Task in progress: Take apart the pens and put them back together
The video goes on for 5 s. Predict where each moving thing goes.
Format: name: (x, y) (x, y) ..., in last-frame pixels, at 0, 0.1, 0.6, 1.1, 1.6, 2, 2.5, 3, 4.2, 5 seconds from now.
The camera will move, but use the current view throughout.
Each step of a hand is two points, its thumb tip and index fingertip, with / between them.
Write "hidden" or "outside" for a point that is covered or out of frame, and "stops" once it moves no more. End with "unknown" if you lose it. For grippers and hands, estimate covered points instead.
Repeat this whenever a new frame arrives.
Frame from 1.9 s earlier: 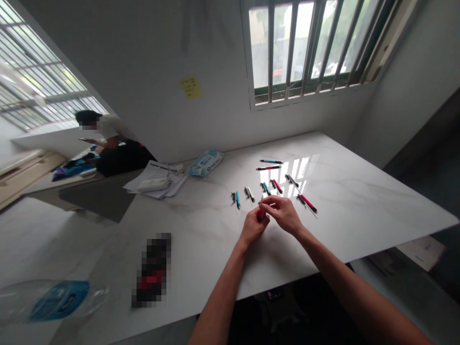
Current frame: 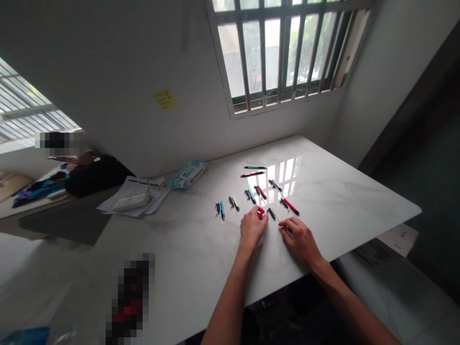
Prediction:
red pen with black grip: (260, 214) (260, 213) (263, 217) (252, 215) (261, 224) (272, 222) (290, 211) (281, 216) stops
left hand: (265, 217)/(265, 215) (266, 215)/(265, 214) (269, 218)/(270, 218) (256, 215)/(260, 212) (254, 220)/(252, 215) (274, 230)/(269, 225) (266, 228)/(263, 228) (272, 223)/(275, 223) (264, 214)/(265, 204) (261, 212)/(262, 204)
right hand: (284, 229)/(279, 228) (284, 228)/(278, 228) (284, 228)/(278, 226) (279, 230)/(276, 226) (270, 229)/(270, 225) (275, 211)/(273, 207) (293, 217)/(292, 215) (288, 223)/(285, 221) (284, 223)/(280, 223) (283, 223)/(279, 223)

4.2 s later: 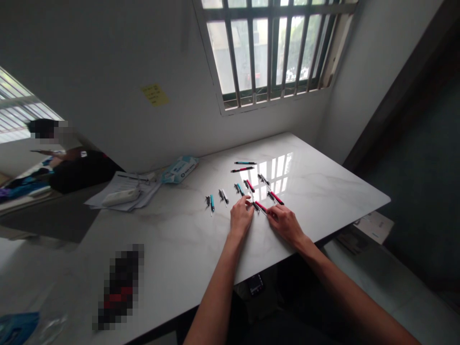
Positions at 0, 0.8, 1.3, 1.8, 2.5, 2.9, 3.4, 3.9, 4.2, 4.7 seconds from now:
red pen with black grip: (243, 170) (243, 170) (243, 170) (240, 182) (233, 205) (234, 208) (238, 211) (237, 211) stops
left hand: (252, 206)/(253, 198) (249, 205)/(249, 197) (212, 200)/(209, 198) (212, 203)/(210, 198) (234, 207)/(233, 201) (234, 210)/(235, 204) (240, 212)/(240, 207) (238, 211)/(239, 207) stops
right hand: (269, 214)/(266, 215) (268, 214)/(265, 214) (259, 174)/(254, 169) unknown

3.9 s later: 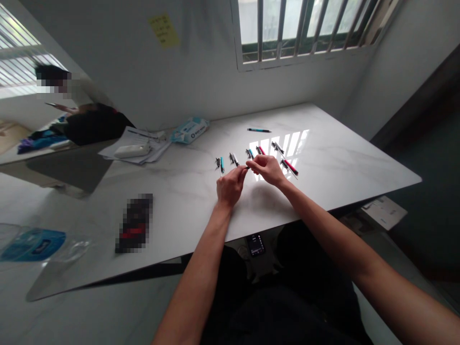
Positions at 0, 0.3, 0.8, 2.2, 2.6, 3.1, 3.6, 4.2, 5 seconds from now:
red pen with black grip: (245, 170) (244, 168) (242, 168) (225, 165) (230, 164) (240, 175) (239, 172) stops
left hand: (246, 171)/(247, 169) (245, 170)/(245, 169) (243, 169)/(245, 171) (227, 165)/(231, 165) (234, 167)/(233, 165) (239, 177)/(242, 179) (243, 175)/(243, 173) (246, 177)/(239, 181) (250, 179)/(240, 181)
right hand: (246, 163)/(252, 168) (246, 165)/(250, 166) (246, 165)/(246, 164) (249, 174)/(244, 174) (243, 173)/(251, 168) (236, 167)/(248, 166) (239, 172)/(232, 159) (241, 167)/(234, 154) (243, 163)/(236, 153)

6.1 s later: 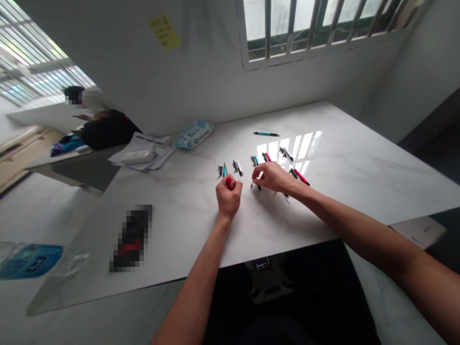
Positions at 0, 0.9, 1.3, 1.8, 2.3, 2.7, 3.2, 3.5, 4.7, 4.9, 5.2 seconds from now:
red pen with black grip: (230, 181) (232, 183) (229, 179) (239, 187) (241, 192) (244, 189) (241, 183) (238, 177) (262, 187) (262, 188) (263, 191)
thin pen ink refill: (225, 169) (252, 159) (244, 177) (257, 186) (258, 187) (257, 189) (258, 197) stops
left hand: (241, 184)/(230, 191) (244, 180)/(237, 187) (241, 175)/(237, 173) (247, 189)/(246, 189) (248, 193)/(246, 193) (249, 190)/(251, 190) unknown
right hand: (255, 180)/(254, 181) (249, 160)/(252, 162) (244, 185)/(246, 185) (260, 183)/(256, 184) (263, 184)/(259, 186) (261, 188)/(258, 190) (242, 194)/(250, 185) (243, 183)/(247, 177) (267, 191)/(263, 194) (268, 196)/(265, 198) (265, 195)/(265, 197)

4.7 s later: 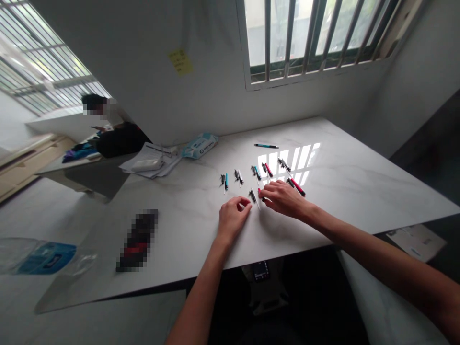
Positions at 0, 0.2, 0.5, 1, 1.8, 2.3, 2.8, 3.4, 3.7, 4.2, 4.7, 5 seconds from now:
red pen with black grip: (261, 195) (261, 196) (262, 199) (256, 199) stops
teal pen with black grip: (266, 146) (266, 146) (266, 146) (266, 146) (266, 146) (222, 174) (230, 185) (227, 187) (215, 182) (227, 188) (225, 183) (219, 184)
black pen cap with clip: hidden hidden hidden hidden hidden hidden hidden hidden hidden hidden (225, 173) (215, 170)
small silver pen tip: hidden hidden hidden hidden hidden hidden hidden (240, 175) (230, 193) (231, 196) (231, 198) (232, 200)
left hand: (251, 205)/(251, 205) (253, 205)/(253, 204) (251, 206)/(251, 206) (252, 201)/(253, 202) (215, 187)/(216, 189) (225, 186)/(223, 176) (232, 189)/(235, 183) (225, 186)/(229, 186) (215, 185)/(220, 183) (233, 189)/(236, 192) (230, 185)/(234, 188) (224, 185)/(224, 179)
right hand: (266, 199)/(262, 201) (267, 204)/(264, 206) (264, 202)/(264, 205) (260, 204)/(259, 206) (278, 149)/(279, 147) (240, 165)/(241, 169) (236, 179)/(245, 185) (238, 177)/(239, 176) (238, 196)/(229, 196) (227, 181)/(244, 189) (223, 181)/(224, 179) (213, 177)/(208, 166)

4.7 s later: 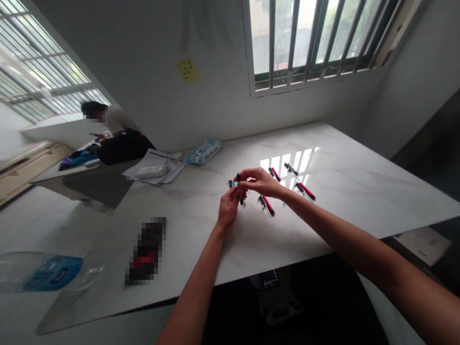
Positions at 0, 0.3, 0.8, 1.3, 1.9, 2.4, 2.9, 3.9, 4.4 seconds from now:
teal pen with black grip: (239, 188) (232, 189) (231, 188) (232, 188) (232, 189) (224, 192) (227, 194) (233, 193) (233, 190)
black pen cap with clip: (238, 177) (228, 175) (227, 176) (227, 176) (228, 171) (243, 177) (249, 206) stops
thin pen ink refill: hidden hidden hidden hidden hidden (217, 178) (222, 179) (228, 177) (249, 169)
left hand: (242, 190)/(245, 193) (236, 189)/(234, 184) (234, 189)/(233, 184) (234, 188)/(233, 184) (236, 189)/(235, 183) (226, 186)/(226, 184) (228, 188)/(229, 187) (237, 189)/(235, 186) (240, 191)/(239, 189)
right hand: (236, 185)/(235, 184) (226, 182)/(220, 172) (227, 180)/(219, 171) (227, 181)/(219, 171) (226, 175)/(220, 165) (237, 169)/(236, 169) (245, 199)/(245, 198) (239, 192)/(236, 184) (245, 175)/(247, 175)

